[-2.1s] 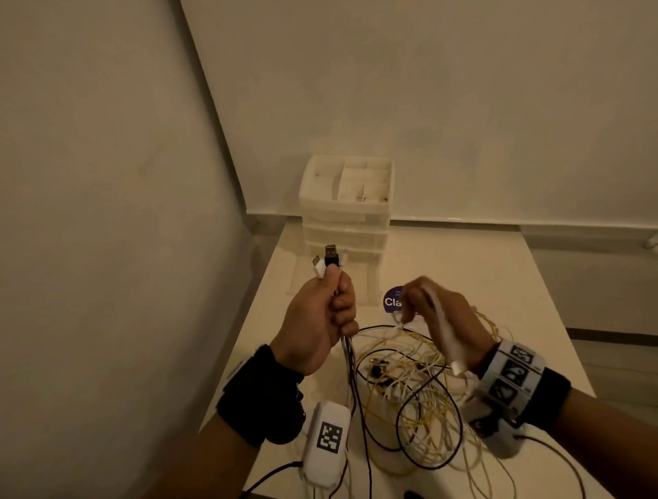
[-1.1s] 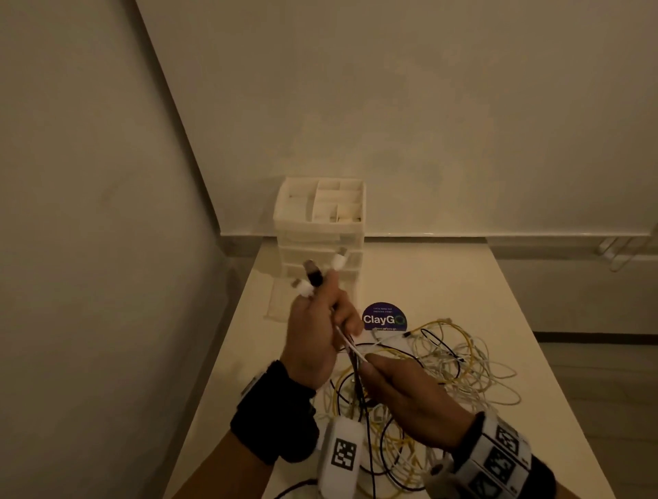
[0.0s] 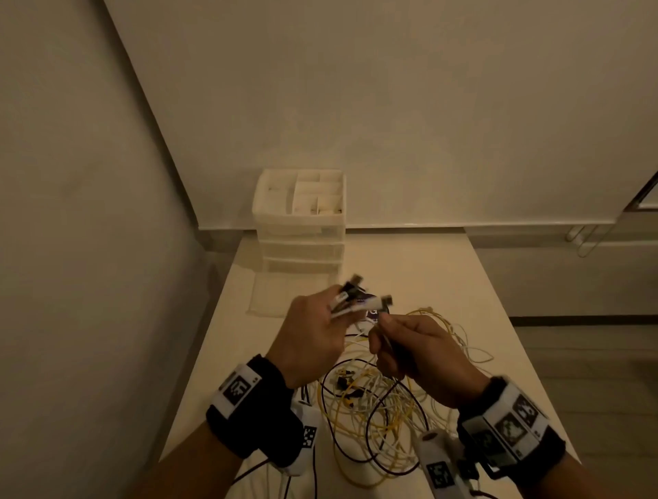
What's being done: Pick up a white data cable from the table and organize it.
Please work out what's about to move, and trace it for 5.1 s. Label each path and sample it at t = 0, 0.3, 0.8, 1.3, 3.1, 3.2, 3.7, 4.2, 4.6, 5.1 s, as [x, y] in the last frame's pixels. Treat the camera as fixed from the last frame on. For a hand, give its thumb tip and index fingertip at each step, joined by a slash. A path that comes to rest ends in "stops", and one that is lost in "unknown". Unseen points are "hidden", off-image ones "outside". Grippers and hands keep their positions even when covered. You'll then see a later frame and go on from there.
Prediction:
bundle of data cables: [339, 307] [244, 272] [347, 329] [244, 279] [316, 337] [329, 349] [285, 364] [306, 386] [310, 376] [327, 362]
white data cable: [374, 314] [325, 299] [396, 340] [334, 300] [348, 381] [343, 417] [307, 433] [325, 445] [333, 456] [344, 418]
black data cable: [380, 406] [380, 406] [380, 406] [380, 406] [380, 406] [380, 406] [380, 406] [380, 406] [380, 406] [402, 402]
left hand: [364, 305]/[372, 302] [271, 236]/[268, 237] [390, 324]/[370, 351] [275, 244]/[276, 271] [324, 300]/[322, 323] [340, 311]/[336, 338] [279, 305]/[279, 338] [297, 332]/[299, 363] [318, 329]/[331, 336] [323, 315]/[322, 330]
right hand: [382, 315]/[375, 351] [388, 357]/[399, 389] [384, 328]/[381, 359] [418, 364]/[436, 398] outside/[475, 472] [433, 496]/[409, 418] [293, 458]/outside outside outside/[357, 474] [410, 395]/[416, 394]

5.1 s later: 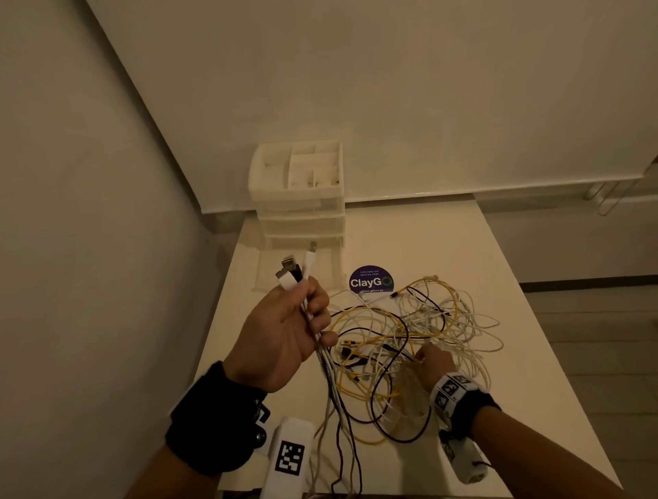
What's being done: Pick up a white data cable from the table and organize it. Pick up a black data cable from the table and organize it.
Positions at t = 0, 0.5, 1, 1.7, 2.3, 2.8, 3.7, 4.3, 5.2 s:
bundle of data cables: [314, 329] [338, 324] [347, 323] [327, 324] [336, 339] [263, 283] [257, 284] [307, 282] [247, 255]
white data cable: [331, 381] [348, 367] hidden hidden hidden hidden hidden hidden hidden
black data cable: [393, 365] [427, 347] [357, 331] [353, 354] [358, 371] [334, 341] [332, 273] [355, 289] [330, 241]
left hand: [308, 284]/[308, 299] [342, 273]/[338, 300] [360, 261]/[363, 302] [335, 272]/[334, 301] [349, 294]/[344, 324] [263, 229]/[260, 261] [272, 230]/[281, 254] [334, 261]/[335, 249] [264, 201]/[266, 204]
right hand: [414, 361]/[420, 360] [425, 304]/[416, 305] [356, 305]/[367, 319] [367, 335]/[376, 244] [370, 325]/[336, 250] [401, 377]/[392, 392] [399, 321]/[395, 354] [393, 291]/[402, 322] [405, 307]/[411, 333]

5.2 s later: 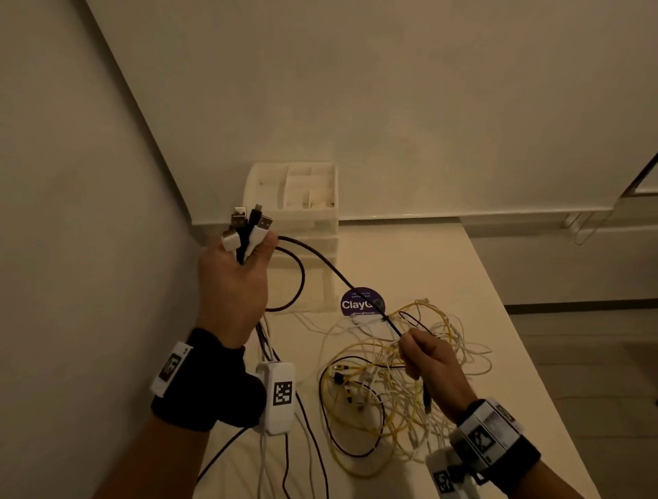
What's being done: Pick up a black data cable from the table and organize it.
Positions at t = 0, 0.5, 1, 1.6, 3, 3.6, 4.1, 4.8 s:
bundle of data cables: [251, 283] [194, 297] [267, 340] [230, 371] [302, 295] [318, 307] [335, 317] [209, 283]
black data cable: [334, 270] [298, 356] [334, 443] [269, 452] [331, 364] [331, 348] hidden hidden
yellow data cable: [391, 386] [391, 386] [391, 386] [391, 386] [411, 306] [427, 275] [349, 325] [305, 345]
left hand: [272, 229]/[272, 231] [207, 234]/[193, 276] [282, 288]/[258, 320] [231, 292]/[194, 344] [304, 246]/[312, 264] [332, 257]/[311, 281] [355, 266]/[336, 290] [208, 204]/[200, 251]

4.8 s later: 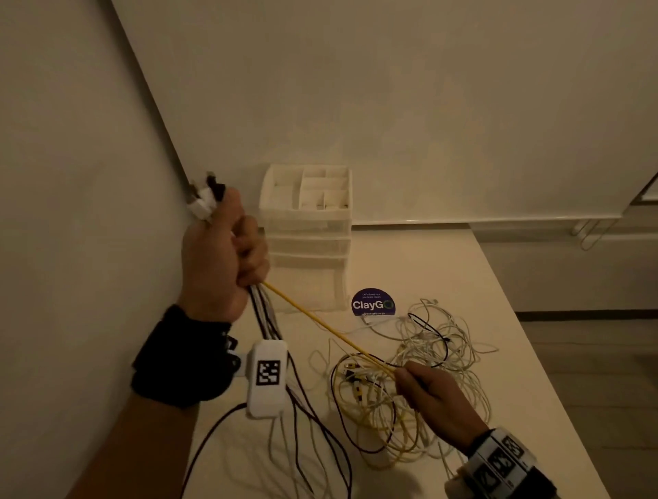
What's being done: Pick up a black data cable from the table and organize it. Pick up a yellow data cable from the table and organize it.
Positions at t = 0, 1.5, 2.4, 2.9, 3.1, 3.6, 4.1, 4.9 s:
bundle of data cables: [242, 268] [379, 297] [302, 278] [310, 306] [314, 318] [324, 354] [243, 388] [258, 370]
yellow data cable: [329, 329] [397, 300] [371, 289] [359, 328] [353, 347] [336, 404] [277, 447] [297, 431]
left hand: [242, 194]/[235, 237] [409, 296]/[404, 309] [322, 233]/[331, 243] unknown
right hand: [398, 369]/[401, 395] [409, 298]/[418, 328] [417, 306]/[429, 339] unknown

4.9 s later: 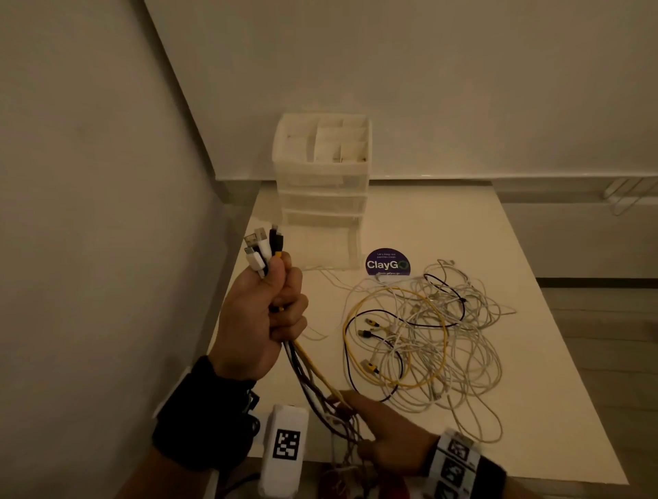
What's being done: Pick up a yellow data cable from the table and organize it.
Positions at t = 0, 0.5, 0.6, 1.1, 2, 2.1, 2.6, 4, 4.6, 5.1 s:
bundle of data cables: [280, 319] [306, 318] [309, 313] [379, 288] [301, 225] [289, 219] [403, 255] [384, 235] [317, 243] [303, 261]
yellow data cable: [321, 379] [341, 370] [343, 363] [392, 334] [341, 293] [329, 287] hidden hidden [332, 303] [320, 315]
yellow data cable: [389, 345] [389, 345] [385, 341] [517, 174] [434, 225] [428, 218] [506, 182] [480, 188] [427, 185] [446, 287]
left hand: [280, 253]/[282, 273] [297, 261]/[298, 287] [300, 253]/[301, 283] [401, 235]/[387, 266] [274, 160]/[291, 192] [266, 150]/[279, 187] [437, 247]/[428, 267] [400, 219]/[413, 202] [334, 189]/[339, 210] [319, 211]/[307, 232]
right hand: [352, 437]/[328, 404] [391, 378]/[387, 367] [387, 366]/[387, 364] [414, 269]/[414, 277] [426, 312]/[431, 335] [436, 310]/[442, 335] [444, 242]/[445, 282] [433, 251]/[417, 274] [440, 276]/[427, 288] unknown

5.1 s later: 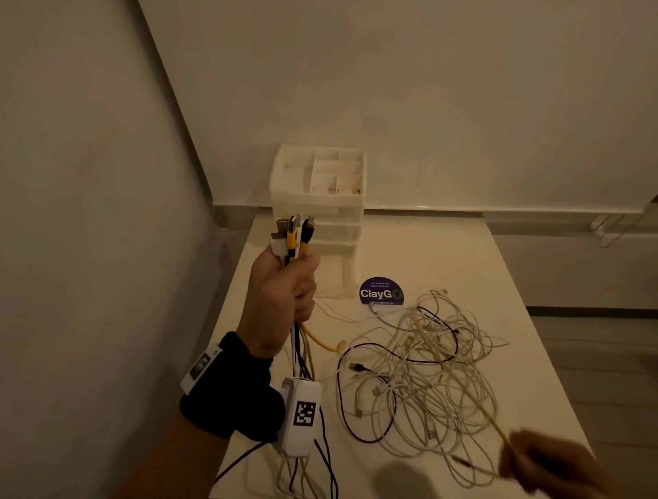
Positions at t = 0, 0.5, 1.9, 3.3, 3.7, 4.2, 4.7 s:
bundle of data cables: [295, 303] [310, 326] [234, 351] [280, 331] [280, 337] [337, 302] [379, 315]
yellow data cable: [311, 360] [322, 394] [269, 411] [308, 392] [305, 395] [349, 354] hidden
yellow data cable: [432, 355] [371, 397] [275, 410] [322, 386] [317, 388] [356, 354] [393, 366]
white data cable: [422, 381] [422, 381] [422, 381] [422, 381] [382, 325] [439, 256] [416, 295]
left hand: [312, 254]/[300, 274] [320, 258]/[308, 288] [205, 275]/[215, 301] [274, 266]/[268, 293] [274, 265]/[270, 298] [360, 255]/[361, 257] [403, 256]/[407, 279]

